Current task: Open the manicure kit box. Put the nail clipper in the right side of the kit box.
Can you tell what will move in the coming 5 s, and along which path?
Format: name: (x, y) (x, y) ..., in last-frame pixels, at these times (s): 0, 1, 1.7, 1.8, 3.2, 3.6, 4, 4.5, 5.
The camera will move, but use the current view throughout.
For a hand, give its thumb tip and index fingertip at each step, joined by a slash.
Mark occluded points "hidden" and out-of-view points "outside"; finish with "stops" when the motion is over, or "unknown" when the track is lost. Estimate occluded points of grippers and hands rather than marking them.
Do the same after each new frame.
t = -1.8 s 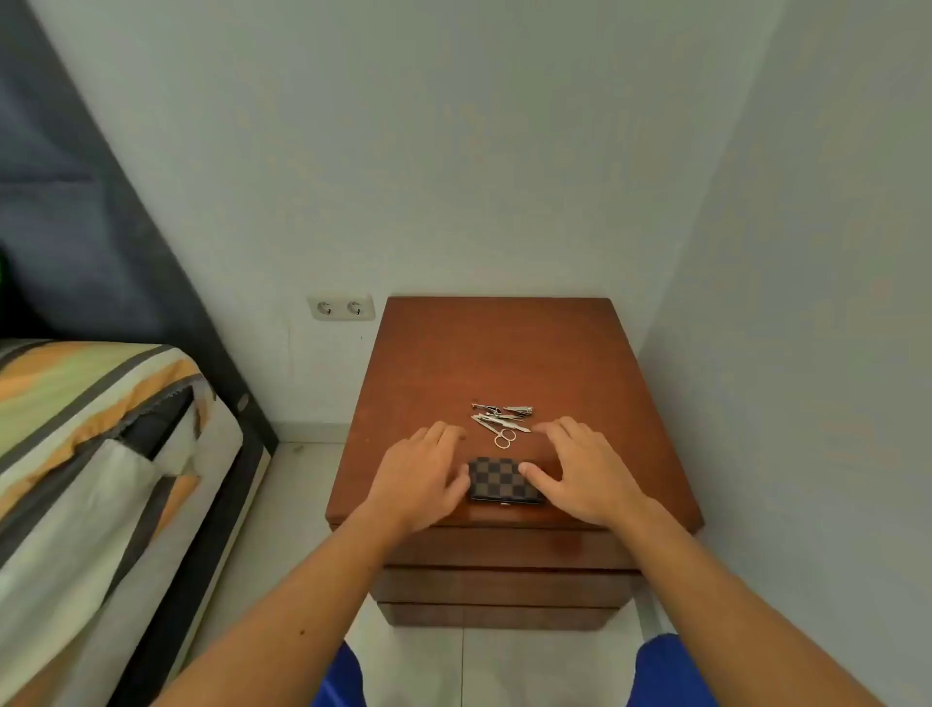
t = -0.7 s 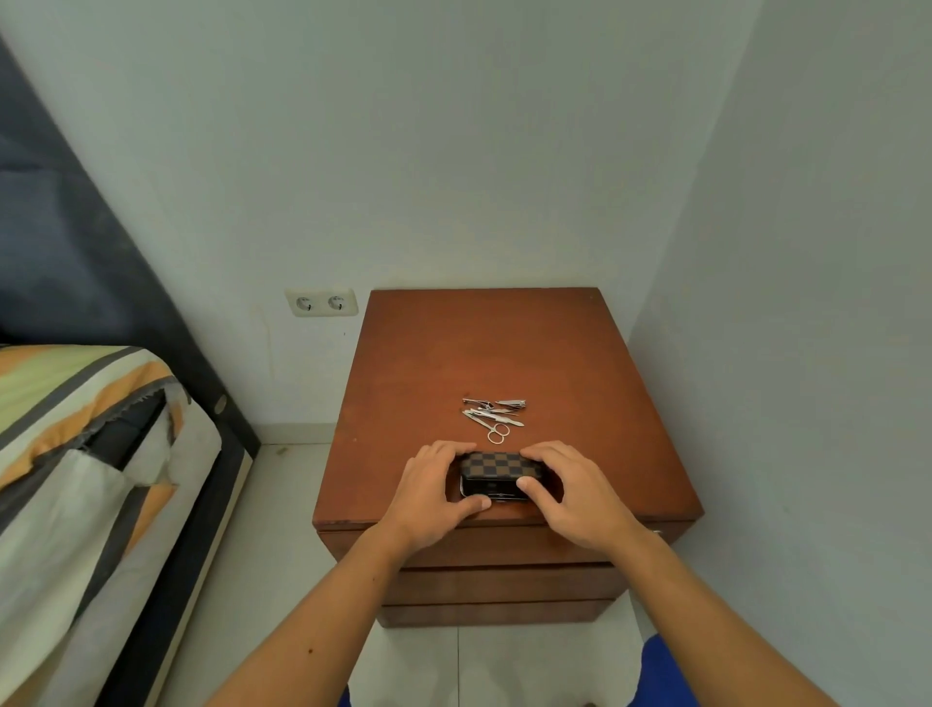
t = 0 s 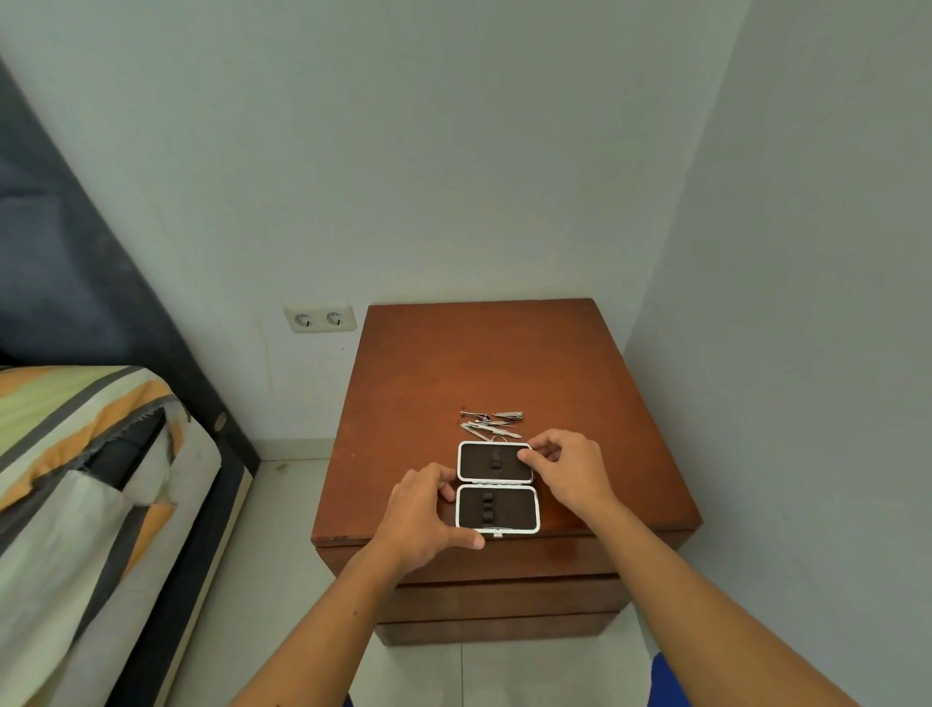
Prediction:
small steel nail clipper: (507, 415) (507, 415) (507, 415) (507, 415) (516, 404) (511, 446) (512, 481) (510, 497) (510, 504)
left hand: (483, 544)/(461, 479) (459, 465)/(456, 465) (480, 534)/(446, 531) (480, 532)/(447, 531) (458, 470)/(457, 453) stops
right hand: (520, 452)/(526, 452) (538, 504)/(545, 515) (511, 461)/(522, 462) (512, 459)/(522, 461) (523, 404)/(512, 403) (518, 456)/(513, 436) (512, 468)/(507, 461) (508, 517)/(501, 481) (501, 457)/(499, 444)

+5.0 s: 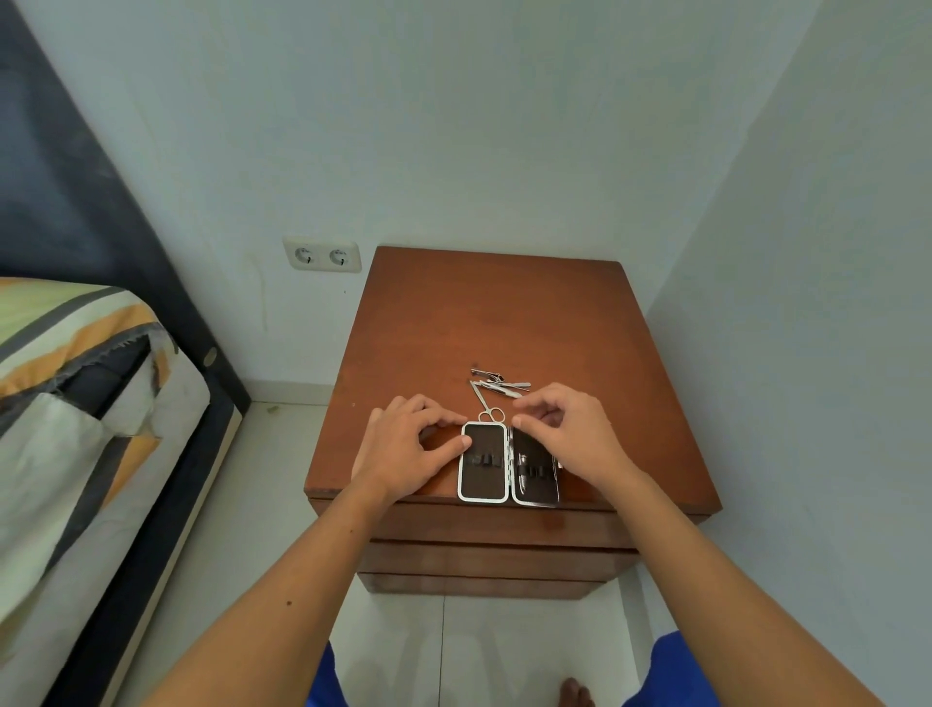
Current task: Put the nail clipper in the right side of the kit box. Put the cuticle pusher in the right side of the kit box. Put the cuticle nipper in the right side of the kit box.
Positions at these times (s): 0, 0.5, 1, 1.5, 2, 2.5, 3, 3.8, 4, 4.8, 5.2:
steel nail clipper: (486, 373) (485, 372) (518, 376) (543, 445) (544, 465) (543, 474) stops
small steel scissors: (486, 407) (486, 407) (486, 407) (486, 407) (486, 407) (486, 407) (486, 407) (495, 403) (511, 378) (522, 415) (535, 429)
right hand: (515, 422)/(514, 408) (496, 374)/(495, 373) (527, 384)/(527, 370) (552, 436)/(545, 428) (545, 447)/(535, 440) (542, 488)/(532, 456) (502, 408)/(499, 404) (495, 404)/(500, 409) (508, 383)/(513, 387) (531, 406)/(527, 394) (535, 417)/(533, 409)

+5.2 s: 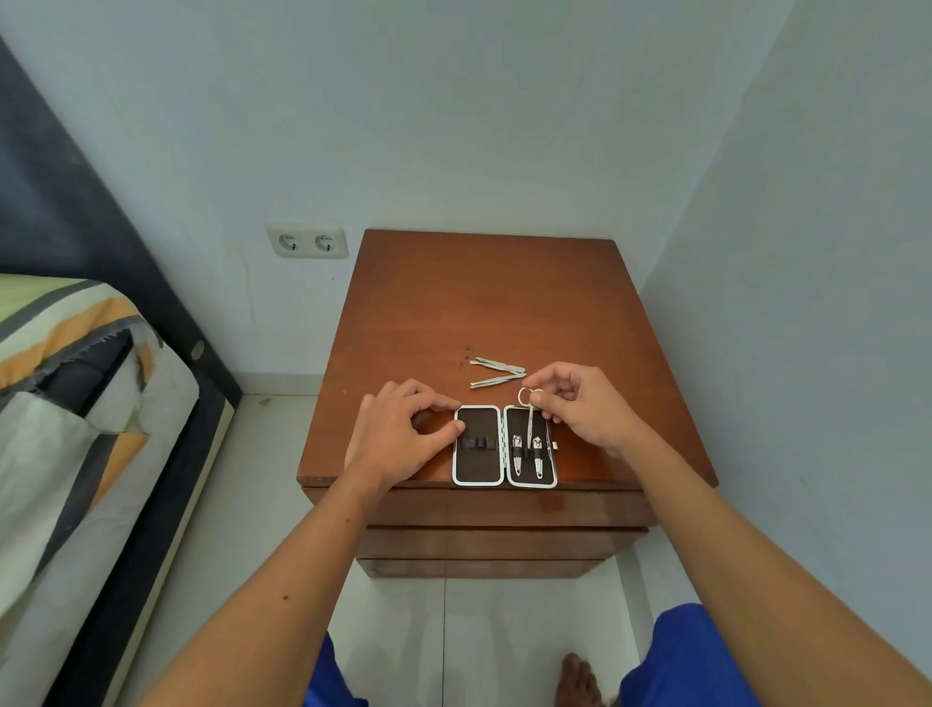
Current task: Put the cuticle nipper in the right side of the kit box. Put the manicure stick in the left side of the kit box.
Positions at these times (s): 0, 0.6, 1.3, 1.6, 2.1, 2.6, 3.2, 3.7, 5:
small steel scissors: (530, 411) (529, 418) (527, 431) (527, 436) stops
steel tweezers: (494, 382) (494, 382) (494, 382) (494, 382) (494, 382) (482, 382) (501, 387) (486, 402) (477, 439)
left hand: (461, 416)/(457, 402) (461, 417)/(457, 403) (461, 417)/(457, 403) (461, 417)/(457, 403) (463, 417)/(458, 403) (463, 418)/(459, 404) (462, 417)/(459, 405) (462, 442)/(456, 407) (476, 485)/(459, 399)
right hand: (530, 399)/(527, 391) (528, 413)/(522, 393) (519, 446)/(517, 404) (520, 469)/(520, 407) (523, 468)/(519, 416) (505, 374)/(497, 372) (519, 382)/(515, 372) (489, 395)/(496, 374) (476, 438)/(480, 406)

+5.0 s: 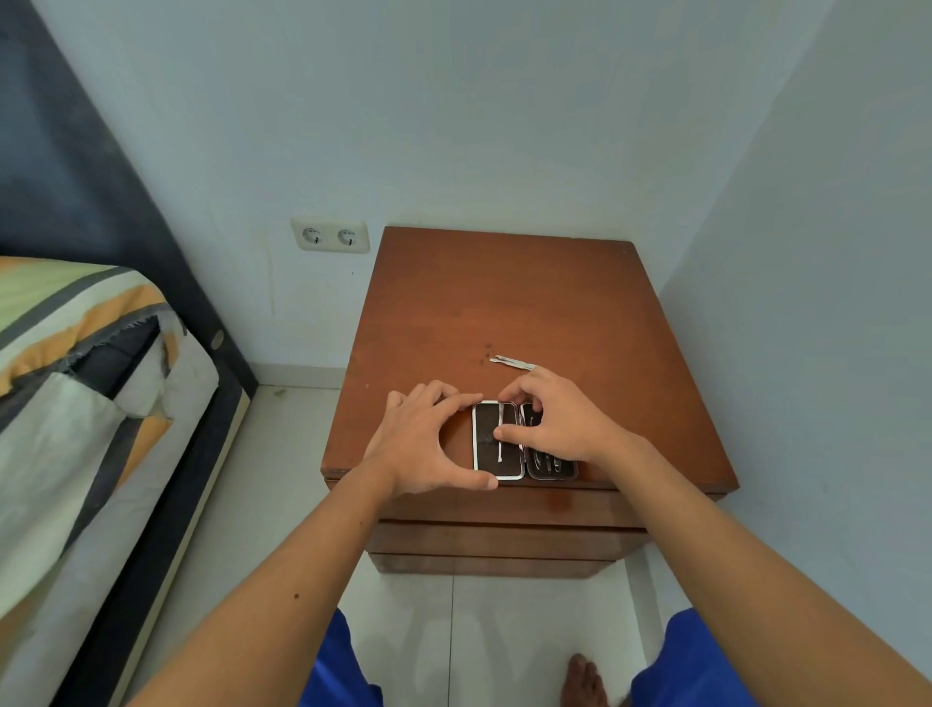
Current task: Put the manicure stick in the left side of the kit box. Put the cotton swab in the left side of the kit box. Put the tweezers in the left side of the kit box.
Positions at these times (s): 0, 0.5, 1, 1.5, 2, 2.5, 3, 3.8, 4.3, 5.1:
steel cuticle pusher: (515, 360) (515, 360) (513, 364) (529, 351) (532, 349) (503, 382) (483, 406) (483, 434) (483, 440) (481, 443)
right hand: (497, 433)/(501, 401) (500, 438)/(501, 404) (520, 366)/(519, 368) (529, 367)/(531, 366) (526, 373)/(535, 360) (503, 380)/(498, 362) (482, 401)/(486, 382) (478, 438)/(476, 394) (482, 449)/(477, 412) (524, 367)/(523, 371)

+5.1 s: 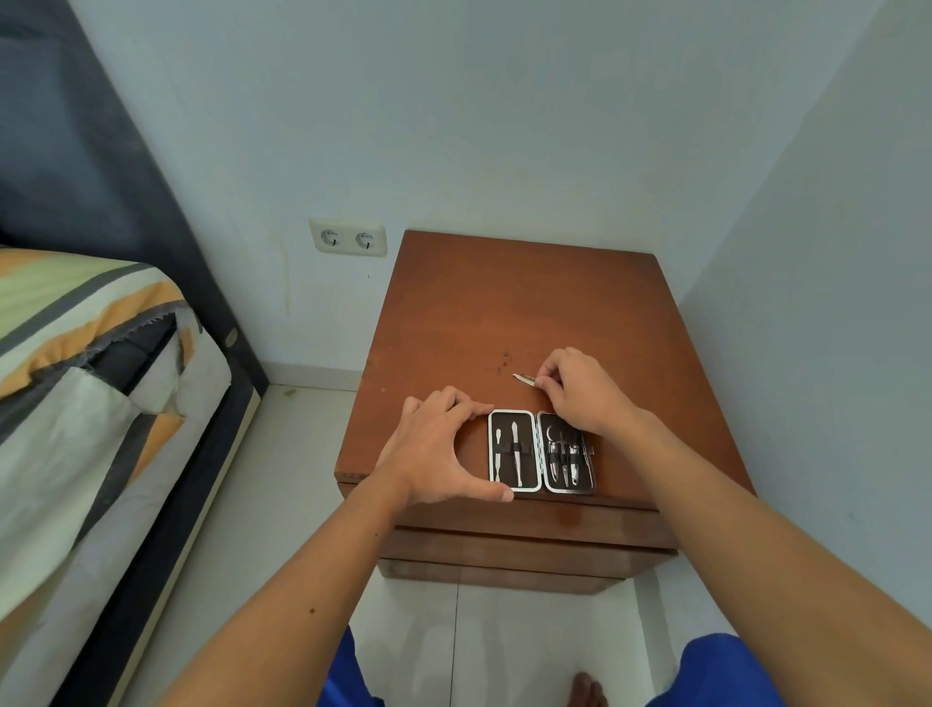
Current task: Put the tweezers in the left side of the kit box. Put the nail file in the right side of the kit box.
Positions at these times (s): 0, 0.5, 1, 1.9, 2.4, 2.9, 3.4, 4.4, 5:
thin steel manicure stick: (534, 382) (544, 376) (525, 423) (516, 438) (518, 452) (523, 468) (524, 458) stops
right hand: (541, 379)/(541, 383) (542, 376)/(536, 376) (513, 419)/(512, 419) (509, 433)/(500, 403) (506, 448)/(504, 405) (505, 465)/(504, 426) (537, 387)/(534, 381) (553, 389)/(552, 395) (559, 380)/(557, 384)

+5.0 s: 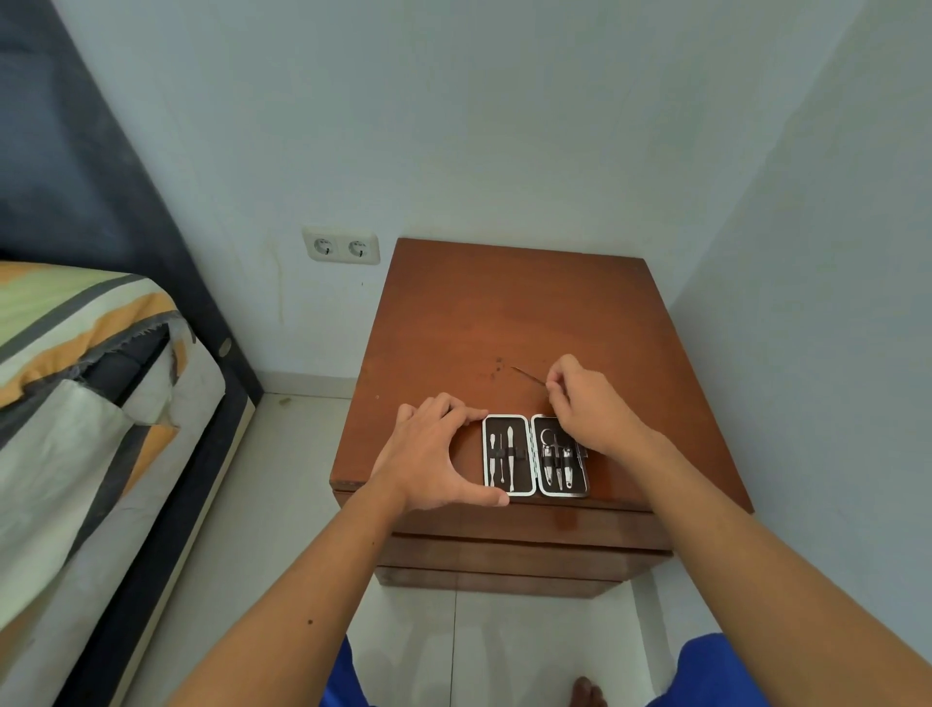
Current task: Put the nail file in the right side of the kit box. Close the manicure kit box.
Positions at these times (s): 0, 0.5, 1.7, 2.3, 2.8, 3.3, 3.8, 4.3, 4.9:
flat steel nail file: (534, 379) (551, 382) (522, 438) (526, 462) (533, 447) (533, 447) (533, 447) (533, 447) hidden
left hand: (511, 495)/(488, 408) (511, 497)/(488, 409) (509, 495)/(486, 409) (511, 496)/(488, 409) (510, 494)/(486, 409) (486, 436)/(487, 412) (479, 420)/(484, 402) (469, 403)/(487, 397) (485, 483)/(490, 454)
right hand: (551, 384)/(550, 389) (565, 389)/(562, 379) (517, 438)/(514, 413) (520, 471)/(520, 438) (573, 430)/(570, 422) (579, 469)/(580, 452) (552, 494)/(575, 486) (565, 423)/(550, 408) (565, 476)/(565, 457)

